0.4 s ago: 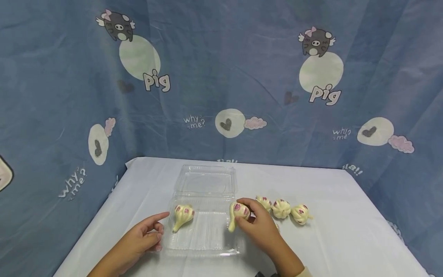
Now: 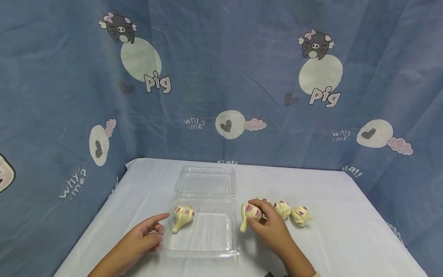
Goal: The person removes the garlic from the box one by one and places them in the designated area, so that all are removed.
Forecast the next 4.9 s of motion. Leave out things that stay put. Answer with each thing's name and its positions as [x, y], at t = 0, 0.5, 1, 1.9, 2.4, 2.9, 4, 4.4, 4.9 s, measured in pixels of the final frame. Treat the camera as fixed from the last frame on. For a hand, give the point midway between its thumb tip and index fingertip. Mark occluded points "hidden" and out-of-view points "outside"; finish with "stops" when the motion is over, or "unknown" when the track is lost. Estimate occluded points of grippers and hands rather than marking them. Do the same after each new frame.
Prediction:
garlic bulb with curved stem: [251, 214] [261, 212] [275, 213] [288, 221] [286, 223] [284, 227] [281, 230] stops
pale garlic bulb: [271, 237] [271, 237] [271, 237] [271, 237] [270, 234] [267, 234] [263, 233] stops
right hand: [240, 209] [251, 208] [264, 209] [276, 214] [274, 217] [273, 222] [271, 225] [272, 225] [277, 217]

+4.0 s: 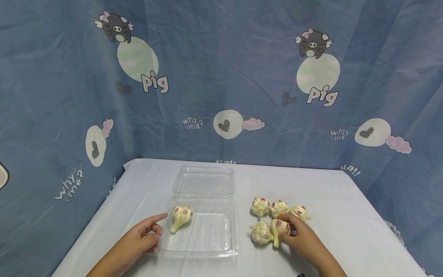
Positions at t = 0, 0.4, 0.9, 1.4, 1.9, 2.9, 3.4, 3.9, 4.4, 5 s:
right hand: [270, 225] [270, 224] [275, 217] [265, 217] [226, 234] [195, 218] [181, 222] [174, 221] [175, 222] [174, 226]

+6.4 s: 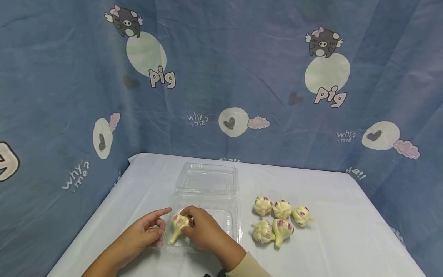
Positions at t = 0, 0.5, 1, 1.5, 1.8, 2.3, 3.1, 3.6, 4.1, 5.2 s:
garlic bulb with straight stem: [179, 225] [181, 221] [179, 218] [182, 213] [186, 215] [202, 213] [220, 215] [232, 214] [239, 213] [259, 212]
right hand: [175, 222] [176, 219] [174, 215] [178, 210] [181, 212] [196, 210] [215, 211] [227, 211] [235, 209] [254, 209]

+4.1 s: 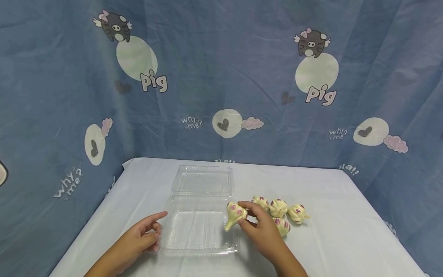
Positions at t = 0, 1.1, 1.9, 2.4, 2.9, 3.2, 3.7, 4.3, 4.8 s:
garlic bulb with straight stem: [235, 214] [255, 212] [265, 217] [273, 218] [280, 221] [285, 223] [291, 226] [299, 227] [299, 228]
right hand: [231, 210] [250, 209] [260, 212] [268, 214] [275, 215] [280, 216] [285, 219] [292, 220] [292, 223]

